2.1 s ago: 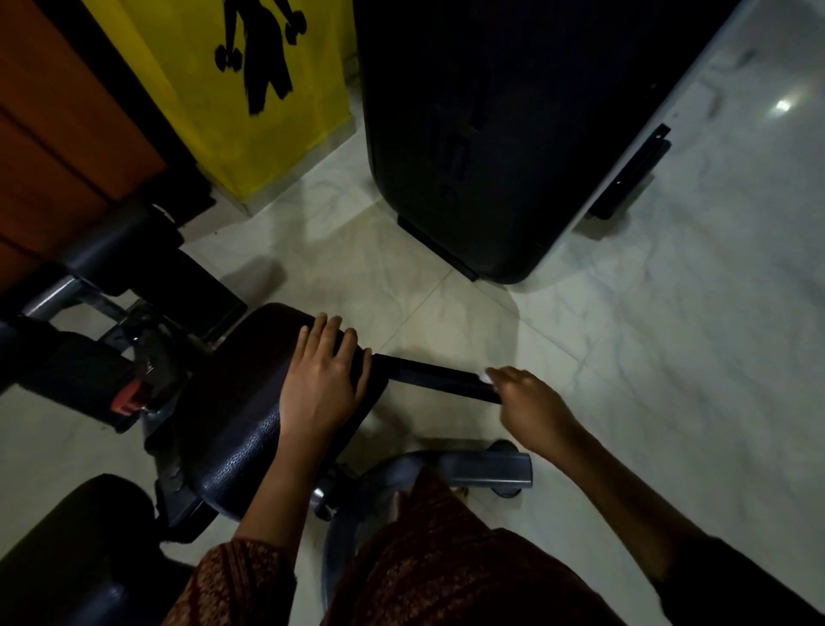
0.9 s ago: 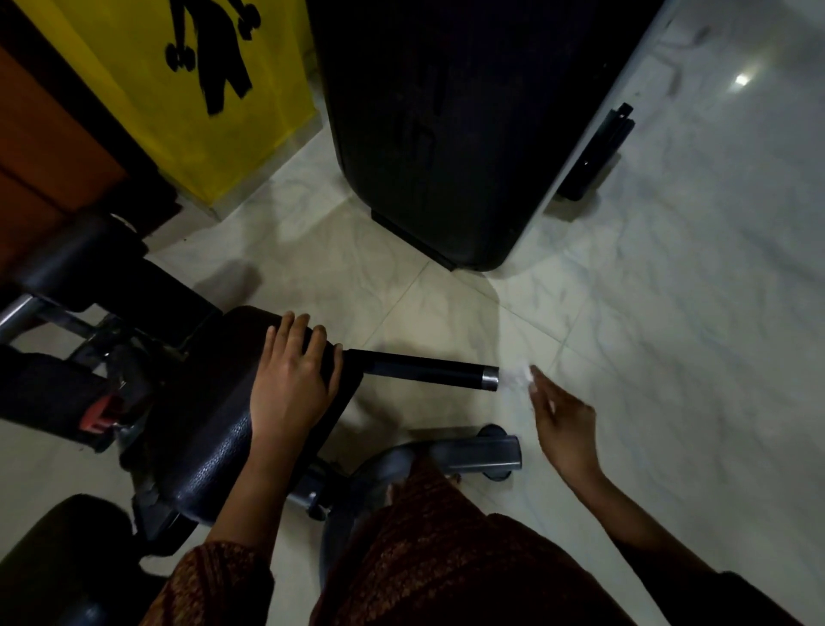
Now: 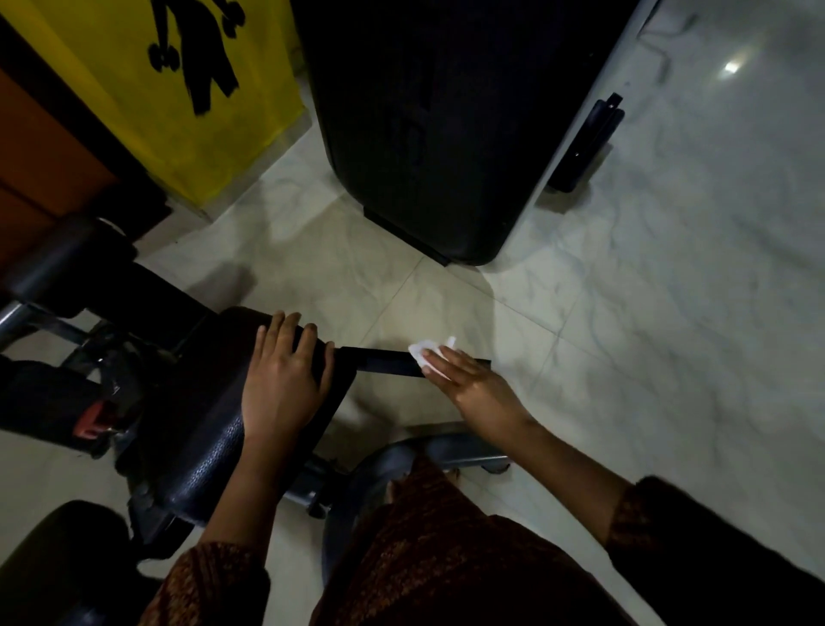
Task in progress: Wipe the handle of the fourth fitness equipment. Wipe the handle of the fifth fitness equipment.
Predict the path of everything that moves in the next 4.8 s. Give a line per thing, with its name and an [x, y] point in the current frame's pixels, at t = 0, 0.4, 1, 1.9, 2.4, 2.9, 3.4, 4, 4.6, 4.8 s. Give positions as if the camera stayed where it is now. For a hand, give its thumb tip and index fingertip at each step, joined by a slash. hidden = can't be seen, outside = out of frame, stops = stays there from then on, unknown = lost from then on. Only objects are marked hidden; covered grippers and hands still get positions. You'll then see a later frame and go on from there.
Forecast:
white wet wipe: [429, 354] [367, 360] [379, 364] [401, 367] [412, 368] [487, 370] [420, 327] [494, 349] outside outside
left hand: [326, 344]/[307, 337] [324, 344]/[305, 336] [324, 345]/[305, 337] [324, 345]/[306, 337] [324, 345]/[307, 337] [323, 345]/[305, 337] [325, 346]/[308, 337] [359, 334]/[347, 315] outside outside
right hand: [463, 380]/[430, 363] [400, 382]/[381, 376] [400, 381]/[394, 383] [390, 365]/[368, 337] [431, 370]/[410, 350] [486, 365]/[475, 356] [416, 355]/[411, 318] [508, 352]/[487, 325] outside outside

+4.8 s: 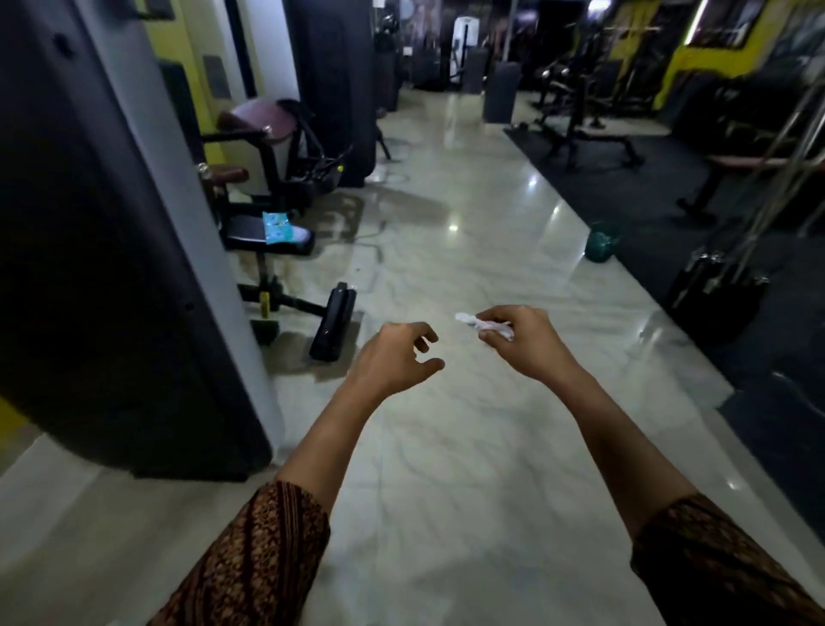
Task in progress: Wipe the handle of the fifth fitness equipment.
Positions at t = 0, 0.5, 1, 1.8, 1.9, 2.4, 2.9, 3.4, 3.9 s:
white wet wipe: [485, 325] [472, 229] [445, 173] [394, 130] [389, 124] [372, 125] [348, 141] [333, 163] [336, 168]
left hand: [445, 358]/[435, 337] [453, 242]/[446, 231] [429, 184]/[423, 178] [384, 140]/[379, 137] [379, 135]/[374, 133] [365, 132]/[360, 132] [344, 145]/[339, 147] [336, 165]/[330, 168] [339, 169]/[333, 172]
right hand: [484, 327]/[478, 317] [471, 230]/[467, 229] [443, 171]/[440, 169] [394, 127]/[391, 128] [389, 124]/[387, 124] [372, 123]/[368, 124] [349, 139]/[344, 141] [340, 163]/[334, 165] [339, 168]/[332, 170]

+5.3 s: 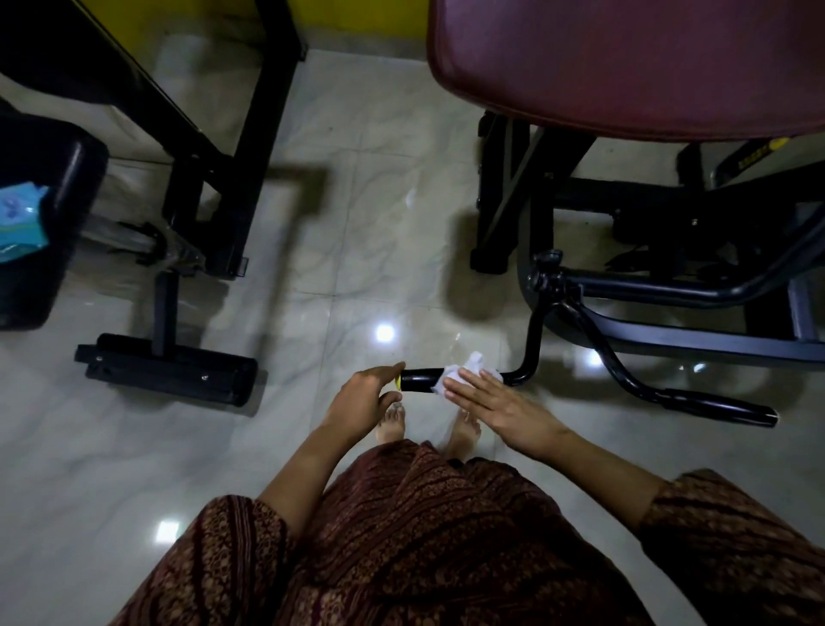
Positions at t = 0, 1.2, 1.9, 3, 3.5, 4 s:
white wet wipe: [464, 376] [468, 362] [433, 373] [524, 365] [526, 354] [494, 377]
left hand: [400, 391]/[404, 355] [418, 398]/[409, 355] [406, 407]/[395, 359] [449, 392]/[442, 369] [456, 393]/[455, 367] [455, 389]/[450, 369]
right hand: [498, 405]/[449, 386] [460, 388]/[443, 360] [462, 395]/[440, 361] [527, 380]/[519, 362] [515, 375]/[508, 356] [505, 381]/[498, 375]

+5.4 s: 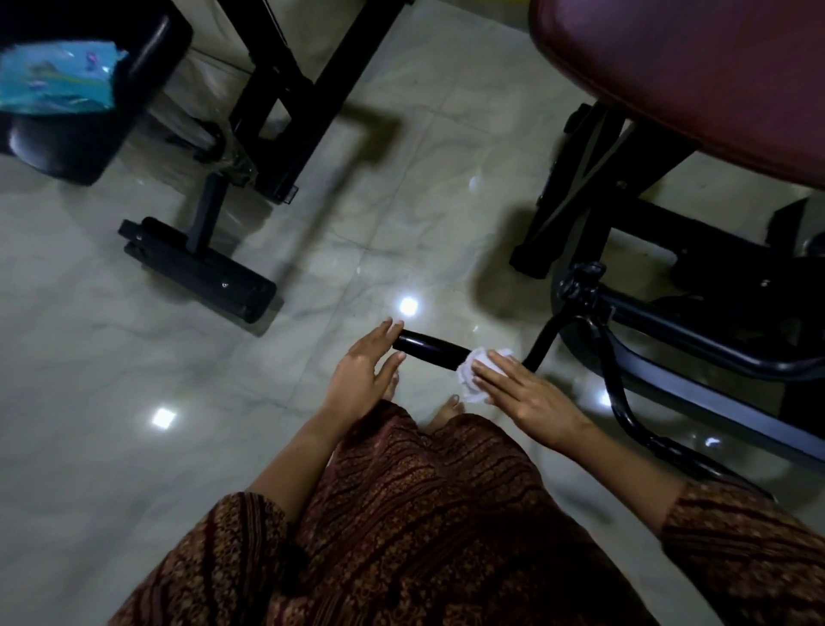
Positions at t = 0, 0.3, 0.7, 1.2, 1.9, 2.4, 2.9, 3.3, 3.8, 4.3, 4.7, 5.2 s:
white wet wipe: [480, 372] [413, 345] [443, 352] [502, 369] [556, 410] [693, 458] [765, 490] [744, 479] [714, 467] [738, 481] [719, 471] [762, 490]
left hand: [403, 354]/[399, 322] [389, 343]/[399, 322] [392, 343]/[399, 324] [421, 354]/[416, 336] [487, 396]/[496, 378] [623, 420]/[639, 388] [664, 447]/[634, 403] [642, 438]/[635, 401] [627, 430]/[631, 403] stops
right hand: [494, 388]/[475, 367] [431, 370]/[411, 353] [459, 371]/[447, 343] [512, 401]/[514, 366] [564, 418]/[561, 407] [667, 447]/[667, 431] [743, 487]/[722, 469] [732, 488]/[717, 464] [701, 506]/[706, 450] [722, 490]/[721, 464] [717, 487]/[714, 459] [732, 479]/[768, 497]

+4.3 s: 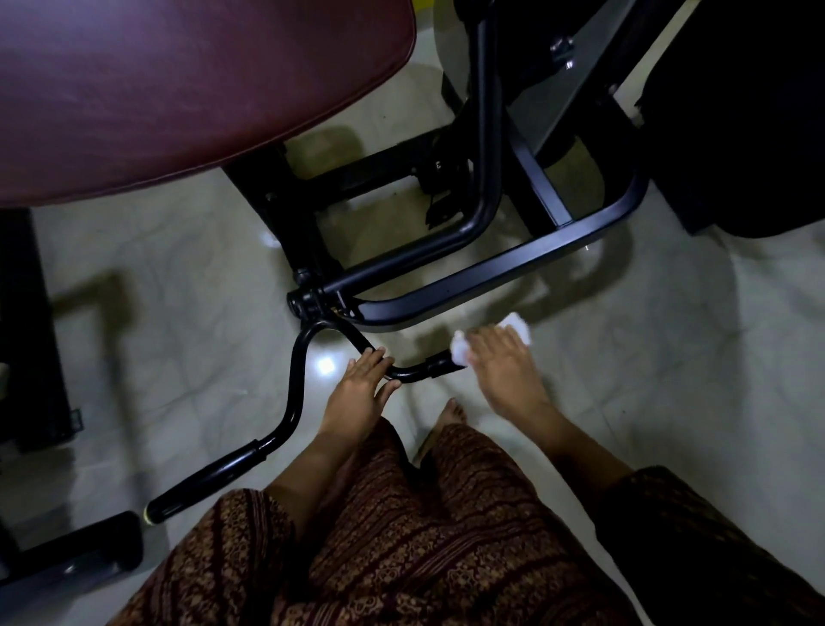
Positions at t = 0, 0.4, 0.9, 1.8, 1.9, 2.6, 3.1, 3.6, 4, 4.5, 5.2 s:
white wet wipe: [490, 338] [469, 348] [502, 332] [463, 343] [429, 358] [487, 342] [495, 341] [453, 352] [422, 358] [450, 351] [488, 340]
left hand: [396, 380]/[388, 356] [395, 381]/[387, 358] [395, 383]/[388, 360] [393, 384]/[387, 362] [392, 386]/[388, 365] [393, 385]/[388, 362] [394, 383]/[388, 360] [391, 386]/[387, 363] [386, 380]/[380, 352] [411, 383]/[410, 363] [411, 378]/[410, 361]
right hand: [485, 356]/[475, 336] [472, 363]/[464, 340] [480, 344]/[512, 330] [447, 379]/[441, 352] [421, 389]/[420, 376] [481, 351]/[478, 342] [492, 346]/[488, 336] [463, 377]/[431, 352] [431, 380]/[403, 361] [452, 382]/[425, 354] [486, 344]/[485, 344]

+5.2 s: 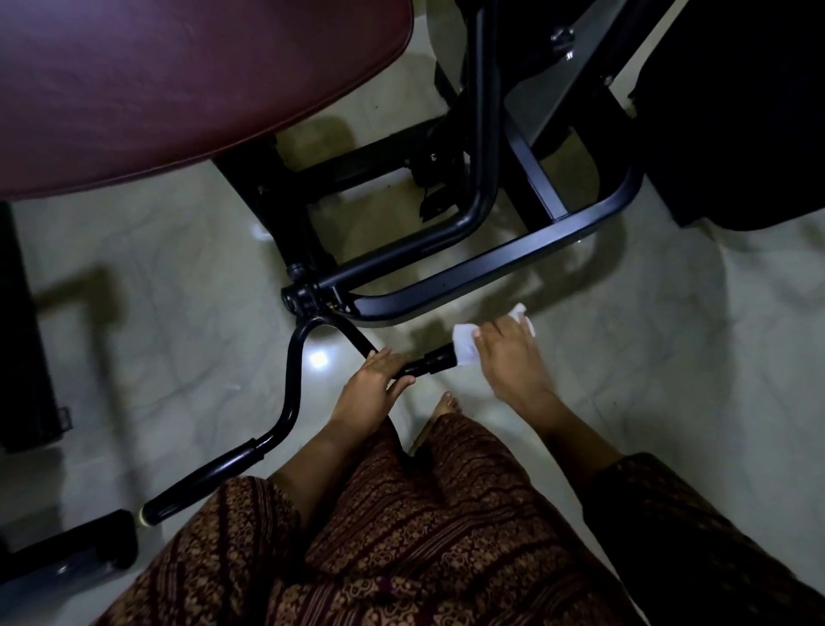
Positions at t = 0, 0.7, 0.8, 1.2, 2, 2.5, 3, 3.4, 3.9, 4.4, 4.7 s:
white wet wipe: [487, 336] [457, 346] [463, 345] [477, 343] [467, 360] [420, 366] [427, 357] [476, 340] [483, 335] [476, 338] [436, 360]
left hand: [410, 374]/[409, 357] [412, 376]/[408, 349] [412, 375]/[408, 349] [412, 375]/[407, 349] [388, 383]/[390, 351] [380, 378]/[382, 345] [387, 374]/[390, 355] [387, 371]/[389, 351] [387, 371]/[387, 351] [387, 374]/[388, 350] [390, 370]/[392, 363]
right hand: [485, 339]/[484, 339] [453, 371]/[445, 347] [466, 360]/[457, 337] [461, 347]/[493, 328] [453, 375]/[452, 367] [408, 398]/[405, 367] [425, 379]/[416, 358] [476, 342]/[478, 335] [491, 336]/[492, 334] [484, 348]/[484, 337] [428, 366]/[419, 361]

